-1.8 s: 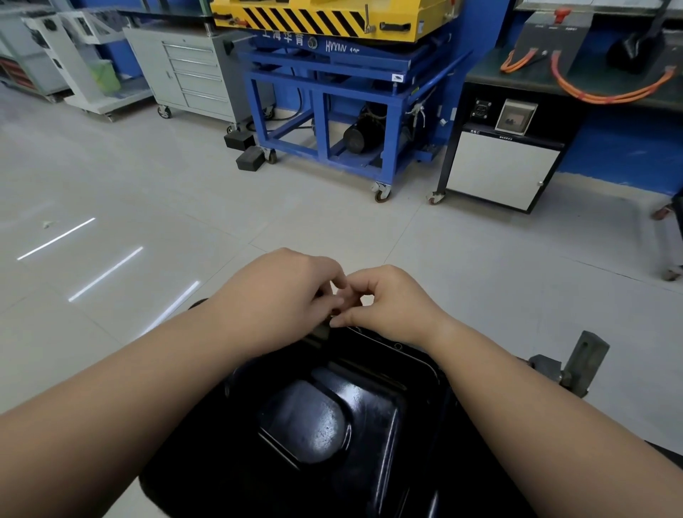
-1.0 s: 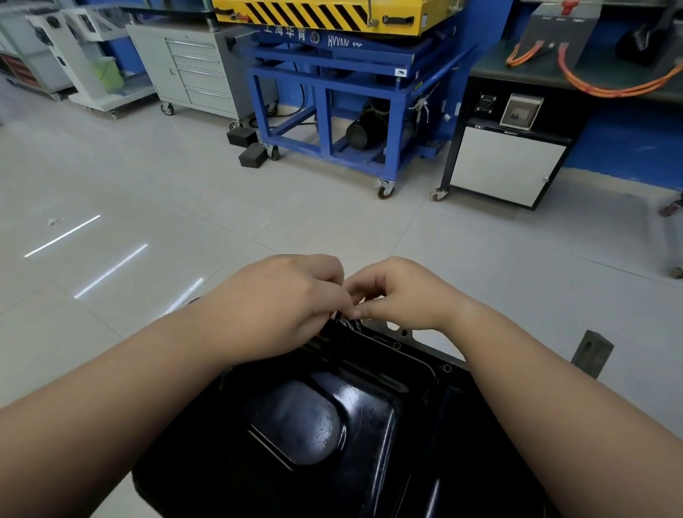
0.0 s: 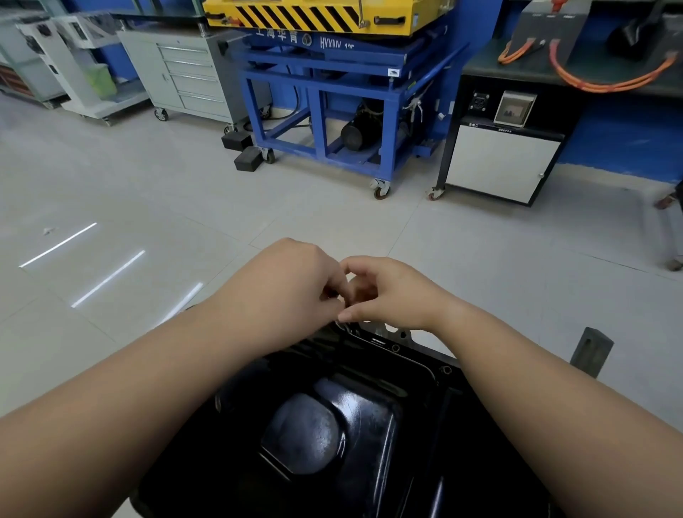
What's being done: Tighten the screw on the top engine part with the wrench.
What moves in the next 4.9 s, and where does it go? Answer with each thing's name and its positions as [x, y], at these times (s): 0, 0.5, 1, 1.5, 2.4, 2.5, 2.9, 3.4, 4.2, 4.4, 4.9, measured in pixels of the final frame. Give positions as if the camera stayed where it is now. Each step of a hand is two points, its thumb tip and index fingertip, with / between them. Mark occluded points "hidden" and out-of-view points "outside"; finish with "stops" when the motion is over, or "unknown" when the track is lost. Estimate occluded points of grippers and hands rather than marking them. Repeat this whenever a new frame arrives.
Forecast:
black L-shaped hex key: [333, 294] [348, 285] [339, 309] [329, 279] [334, 290] [330, 288] [331, 276] [351, 299] [340, 298] [340, 296] [402, 302]
left hand: [349, 299]/[362, 297] [360, 291]/[336, 286] [323, 303]/[353, 316] [357, 285]/[341, 272] [352, 304]/[350, 294] [343, 287]/[348, 285] [345, 264]/[336, 244] [339, 288]/[355, 298] [341, 289]/[340, 292] [349, 289]/[351, 291] [397, 288]/[399, 289]
right hand: [339, 317]/[327, 290] [332, 325]/[333, 290] [334, 315]/[320, 284] [328, 323]/[332, 292] [335, 317]/[338, 293] [327, 315]/[335, 290] [327, 306]/[331, 278] [341, 314]/[339, 295] [333, 324]/[339, 303] [335, 320]/[333, 310] [390, 314]/[381, 304]

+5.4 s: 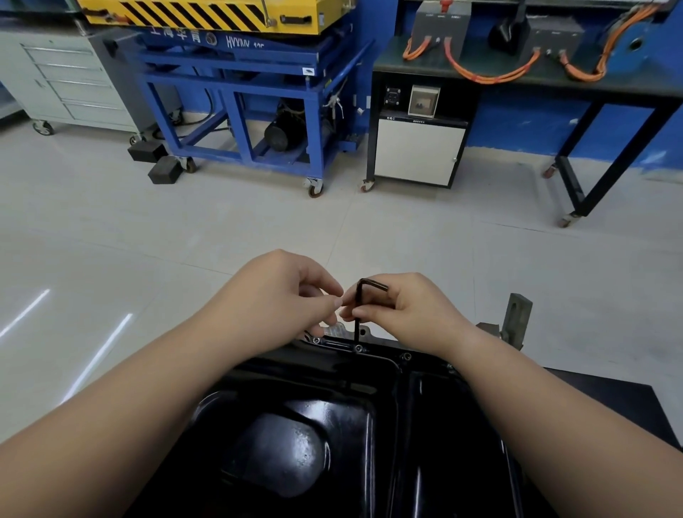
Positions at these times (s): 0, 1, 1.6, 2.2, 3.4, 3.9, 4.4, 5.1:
black L-shaped hex key: [359, 304] [360, 305] [355, 317] [353, 324] [351, 319] [352, 320] [357, 330] [362, 313]
left hand: [342, 296]/[349, 297] [340, 295]/[349, 294] [368, 301]/[363, 304] [330, 311]/[358, 314] [360, 310]/[367, 300] [358, 306]/[362, 311] [374, 302]/[363, 265] [371, 315]/[386, 274]
right hand: [353, 309]/[338, 302] [357, 313]/[341, 314] [340, 336]/[356, 328] [347, 327]/[343, 330] [345, 331]/[343, 333] [336, 337]/[356, 326] [336, 337]/[350, 332] [346, 331]/[344, 330]

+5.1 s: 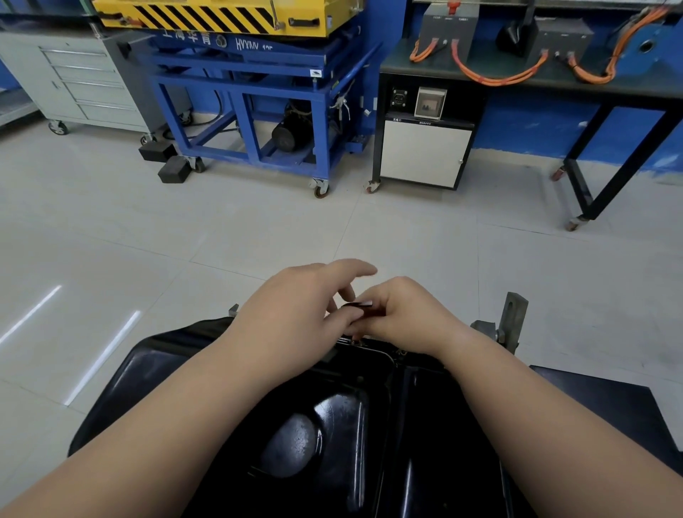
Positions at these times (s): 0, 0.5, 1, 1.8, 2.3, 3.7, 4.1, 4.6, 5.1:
black L-shaped hex key: [357, 307] [338, 314] [345, 298] [346, 309] [356, 326] [358, 316] [358, 310] [358, 320] [348, 316]
left hand: [365, 307]/[381, 268] [342, 295]/[351, 301] [367, 298]/[354, 294] [366, 297]/[361, 306] [375, 300]/[371, 271] [360, 305]/[358, 306] [380, 305]/[360, 303] [362, 303]/[359, 310] [366, 301]/[361, 309]
right hand: [343, 324]/[339, 322] [326, 335]/[342, 323] [339, 329]/[363, 318] [336, 336]/[349, 327] [342, 325]/[343, 325] [341, 325]/[345, 332] [338, 326]/[355, 328] [342, 333]/[335, 326] [333, 336]/[347, 325]

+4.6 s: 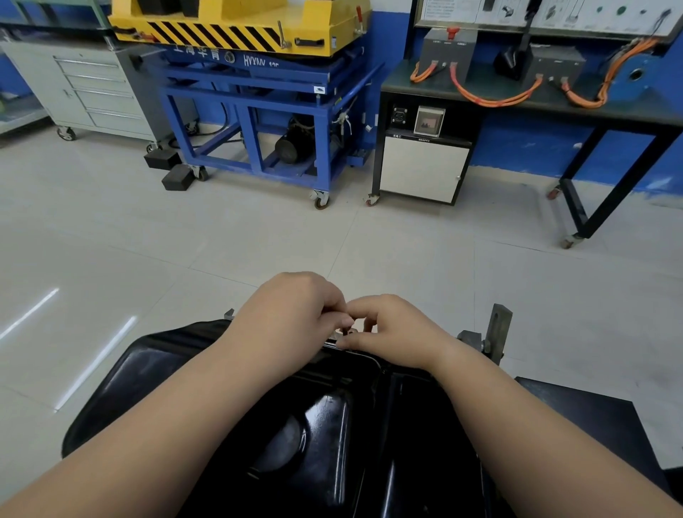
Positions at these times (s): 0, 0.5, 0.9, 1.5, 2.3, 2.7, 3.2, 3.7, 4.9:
black L-shaped hex key: [347, 326] [338, 322] [337, 329] [336, 317] [348, 325] [337, 305] [342, 324] [354, 316] [346, 334]
left hand: [350, 309]/[348, 316] [353, 307]/[349, 315] [342, 323]/[343, 326] [351, 309]/[351, 311] [357, 310]/[352, 291] [340, 307]/[337, 304] [356, 304]/[354, 303] [347, 310]/[355, 314] [344, 321]/[353, 322]
right hand: [332, 339]/[325, 332] [323, 342]/[336, 331] [330, 337]/[323, 340] [324, 340]/[341, 331] [334, 338]/[340, 335] [313, 346]/[338, 328] [329, 340]/[336, 334] [322, 341]/[327, 333] [336, 338]/[337, 346]

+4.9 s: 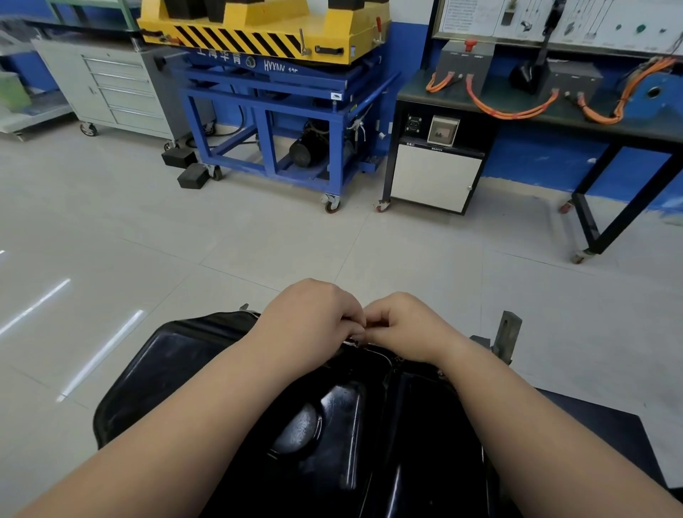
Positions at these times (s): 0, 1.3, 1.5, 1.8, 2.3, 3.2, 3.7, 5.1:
black L-shaped hex key: [360, 331] [355, 307] [357, 308] [356, 313] [365, 317] [420, 324] [411, 328] [407, 343]
left hand: [359, 318]/[367, 319] [364, 299]/[361, 271] [366, 303]/[356, 278] [354, 311]/[356, 309] [361, 314]/[367, 311] [393, 304]/[413, 312] [394, 309]/[398, 317] [418, 322]/[417, 327]
right hand: [349, 335]/[351, 341] [346, 341]/[343, 336] [344, 338]/[346, 336] [341, 340]/[339, 332] [344, 337]/[345, 335] [417, 331]/[406, 329] [406, 336]/[399, 336] [387, 345]/[391, 334]

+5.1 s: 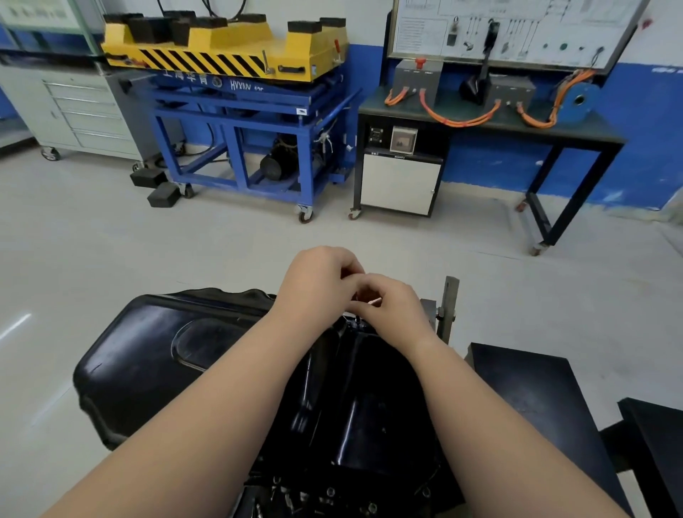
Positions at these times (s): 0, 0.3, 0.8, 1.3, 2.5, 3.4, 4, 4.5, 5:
left hand: [363, 276]/[363, 281] [369, 268]/[369, 267] [366, 279]/[370, 282] [367, 264]/[362, 258] [375, 272]/[372, 273] [364, 272]/[366, 276] [373, 272]/[366, 264] [371, 266]/[358, 243] [361, 273]/[365, 279]
right hand: [343, 305]/[346, 296] [349, 303]/[343, 296] [341, 307]/[348, 297] [349, 305]/[347, 300] [343, 300]/[362, 295] [339, 304]/[356, 298] [345, 303]/[358, 299] [349, 307]/[346, 304] [353, 308]/[343, 303]

